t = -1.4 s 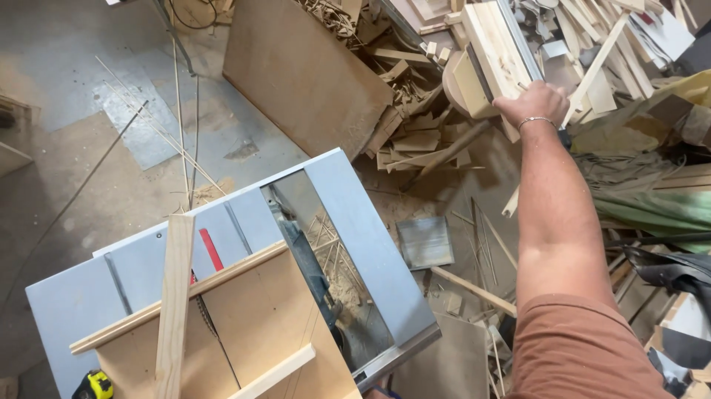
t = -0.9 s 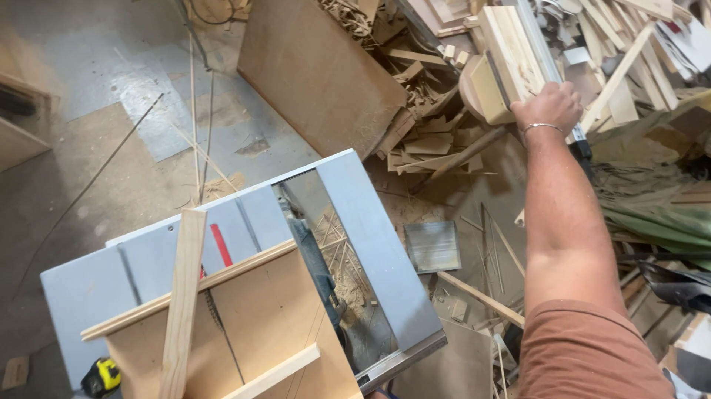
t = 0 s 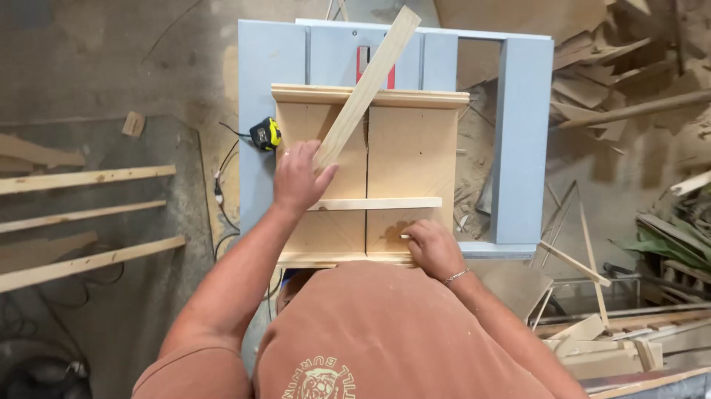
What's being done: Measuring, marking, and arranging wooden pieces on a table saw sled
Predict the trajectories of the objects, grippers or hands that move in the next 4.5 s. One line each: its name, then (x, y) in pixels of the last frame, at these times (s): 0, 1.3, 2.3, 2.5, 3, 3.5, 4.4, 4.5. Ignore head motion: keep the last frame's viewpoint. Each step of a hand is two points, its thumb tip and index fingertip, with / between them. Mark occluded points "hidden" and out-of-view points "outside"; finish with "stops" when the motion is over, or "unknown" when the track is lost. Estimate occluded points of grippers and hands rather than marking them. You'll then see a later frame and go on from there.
pine wood strip with small knots: (362, 93) (374, 190) (354, 183) (354, 191) (350, 203) stops
pale pine wood strip: (369, 204) (351, 202) (345, 213) (346, 213) (347, 213) (353, 213) stops
red pencil: (405, 236) (385, 230) (399, 209) (394, 207) (418, 218) (438, 226) stops
left hand: (337, 166)/(321, 145) (337, 209)/(329, 188) (325, 218)/(321, 207) (309, 212)/(294, 183) (294, 213)/(275, 186) (286, 211)/(273, 192) stops
right hand: (415, 239)/(406, 233) (366, 231)/(369, 224) (395, 216)/(396, 205) (390, 213)/(396, 208) (387, 219)/(392, 201) (425, 230)/(436, 217) (432, 222)/(434, 217) (432, 222)/(434, 217)

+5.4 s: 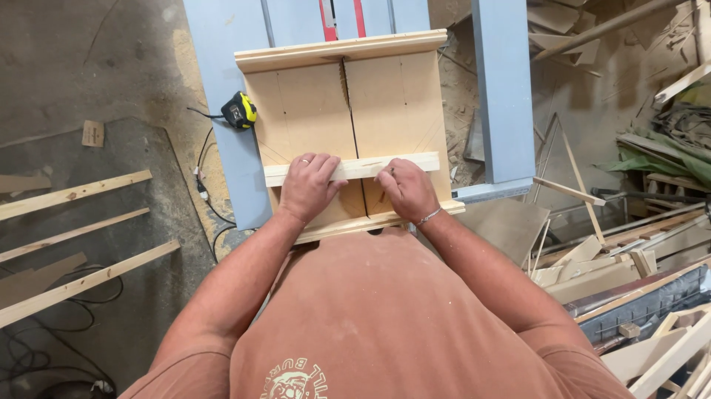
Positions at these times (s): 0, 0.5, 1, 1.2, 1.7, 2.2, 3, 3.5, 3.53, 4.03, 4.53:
yellow and black tape measure: (239, 111) (239, 111) (239, 111) (239, 111) (239, 111) (239, 111) (239, 111) (246, 110) (244, 110) (201, 174) (197, 367)
red pencil: (391, 175) (388, 167) (392, 182) (405, 170) (396, 186) (398, 175) (438, 162) hidden hidden hidden hidden
left hand: (347, 182)/(337, 160) (346, 180)/(334, 147) (335, 191)/(329, 193) (334, 192)/(330, 194) (334, 194)/(331, 195) (334, 191)/(330, 194) (337, 197)/(334, 193) (265, 127)/(232, 102) (263, 127)/(229, 98) (223, 174)/(190, 175) (205, 357)/(193, 370)
right hand: (379, 171)/(379, 179) (376, 167)/(374, 174) (384, 176)/(384, 190) (395, 172)/(395, 188) (389, 176)/(390, 193) (388, 178)/(390, 186) (430, 162)/(428, 161) (473, 157)/(471, 152) (469, 158)/(466, 153) (398, 171)/(397, 179) (300, 85)/(301, 88)

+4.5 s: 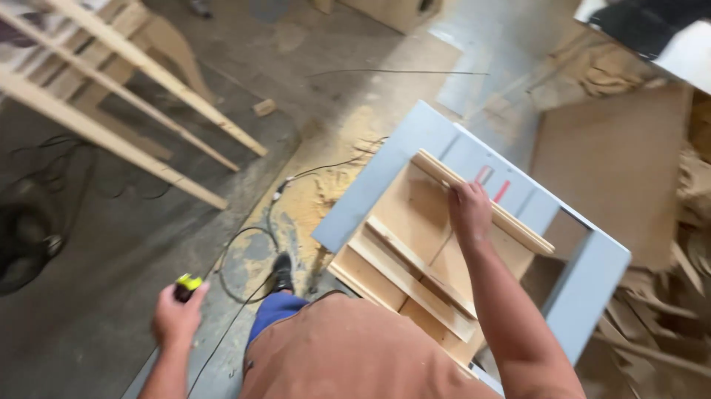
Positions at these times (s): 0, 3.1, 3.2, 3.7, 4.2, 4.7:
yellow and black tape measure: (187, 287) (14, 151) outside hidden hidden hidden
left hand: (206, 285)/(183, 286) (38, 152)/(1, 151) (7, 138)/outside (71, 70)/(61, 63) unknown
right hand: (450, 190)/(448, 192) (435, 206)/(440, 200) unknown

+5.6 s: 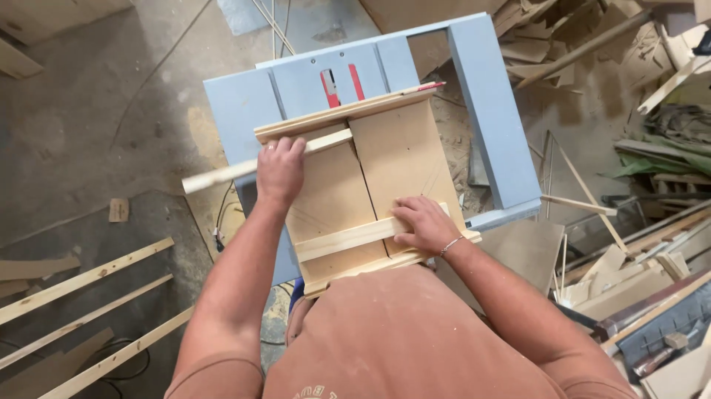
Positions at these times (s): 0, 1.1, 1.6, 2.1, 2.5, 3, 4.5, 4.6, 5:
pine wood strip with small knots: (268, 162) (284, 143) (286, 143) (284, 144) (287, 144) (286, 148) hidden (281, 171) (285, 173)
pale pine wood strip: (372, 232) (440, 145) (447, 123) (450, 114) (448, 113) (436, 115) hidden hidden (425, 152)
left hand: (303, 153)/(302, 146) (335, 145)/(333, 126) (354, 154)/(354, 127) (353, 157)/(353, 126) (352, 141)/(355, 128) (354, 144)/(353, 130) unknown
right hand: (396, 240)/(394, 214) (443, 161)/(453, 145) (435, 136)/(441, 125) (404, 125)/(396, 110) (383, 126)/(394, 113) (380, 128)/(385, 109) unknown

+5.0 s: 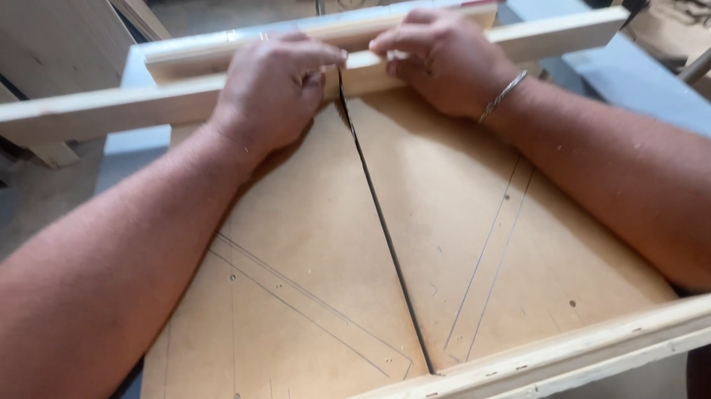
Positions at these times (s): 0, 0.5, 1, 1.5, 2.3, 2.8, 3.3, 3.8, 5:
pale pine wood strip: (498, 47) (476, 43) (476, 43) (476, 43) (476, 43) (476, 43) (476, 43) (476, 43) (489, 38)
red pencil: outside outside (447, 12) (400, 69) (368, 84) (370, 83) (368, 85) (367, 85) (407, 22)
right hand: (388, 60)/(375, 54) outside (463, 11)/(476, 3) (390, 80)/(381, 67) (368, 92)/(347, 88) (365, 93)/(344, 88) (367, 90)/(345, 88) (366, 91)/(344, 88) (387, 53)/(388, 35)

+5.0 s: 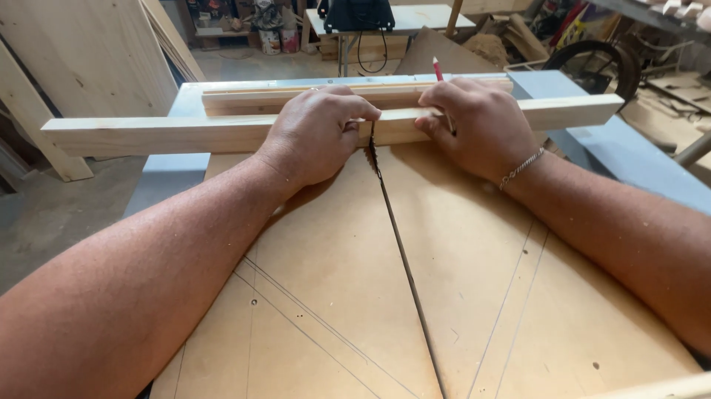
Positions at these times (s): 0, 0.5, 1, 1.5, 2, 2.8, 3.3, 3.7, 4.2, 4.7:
pine wood strip with small knots: (209, 135) (211, 137) (211, 137) (209, 137) (209, 138) (207, 138) (208, 138) (206, 139) (217, 139) (226, 142)
pale pine wood strip: (520, 115) (523, 119) (524, 119) (488, 130) (488, 130) (488, 130) (488, 130) (521, 123) (543, 129) (558, 116)
red pencil: (443, 94) (440, 101) (438, 102) (419, 144) (408, 150) (407, 149) (432, 139) (435, 103) (448, 92) (455, 95)
left hand: (354, 123)/(378, 115) (354, 124)/(372, 117) (352, 124)/(382, 112) (354, 124)/(382, 113) (356, 125)/(381, 114) (354, 124)/(381, 114) (354, 127)/(382, 114) (351, 123)/(373, 112) (361, 118)/(375, 102) (366, 113)/(381, 91)
right hand: (423, 117)/(426, 102) (422, 119)/(418, 112) (423, 117)/(416, 109) (411, 149)/(402, 141) (400, 154)/(396, 153) (399, 153)/(394, 152) (413, 136)/(422, 141) (421, 116)/(427, 106) (438, 104)/(433, 105) (431, 103)/(440, 107)

